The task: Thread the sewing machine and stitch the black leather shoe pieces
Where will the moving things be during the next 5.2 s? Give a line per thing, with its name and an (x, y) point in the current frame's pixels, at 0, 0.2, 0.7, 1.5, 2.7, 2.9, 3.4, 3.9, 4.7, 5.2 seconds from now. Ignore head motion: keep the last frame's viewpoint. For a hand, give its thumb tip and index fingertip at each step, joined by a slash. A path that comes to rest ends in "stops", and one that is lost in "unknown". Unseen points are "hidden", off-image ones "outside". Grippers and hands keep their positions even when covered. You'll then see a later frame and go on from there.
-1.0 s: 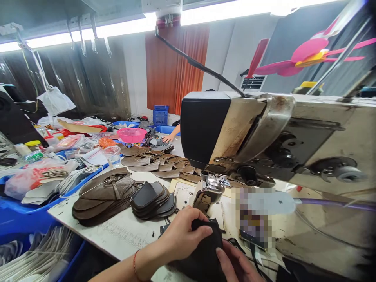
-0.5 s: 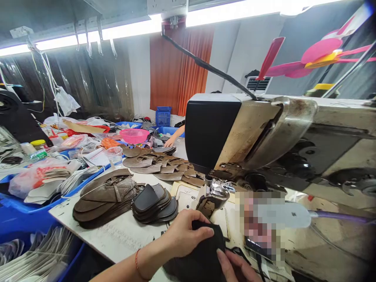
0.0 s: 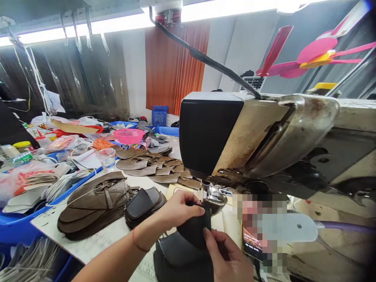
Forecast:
black leather shoe piece: (195, 227) (194, 217) (196, 210) (196, 209) stops
left hand: (204, 212)/(200, 211) (204, 202)/(200, 202) (206, 196)/(201, 195) (206, 196)/(201, 195) (207, 195)/(201, 195) (207, 195)/(201, 195) (207, 196)/(201, 195) (207, 194)/(201, 192) (204, 197)/(204, 195) (206, 201)/(204, 194)

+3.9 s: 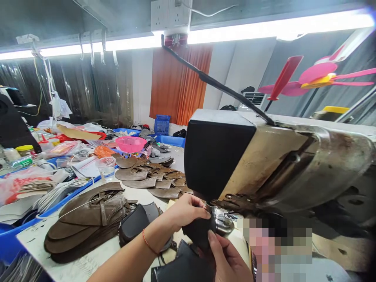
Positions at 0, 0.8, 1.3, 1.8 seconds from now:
black leather shoe piece: (199, 230) (198, 230) (199, 231) (200, 220)
left hand: (210, 218)/(204, 215) (207, 221)/(207, 217) (209, 226)/(208, 217) (209, 212)/(209, 206)

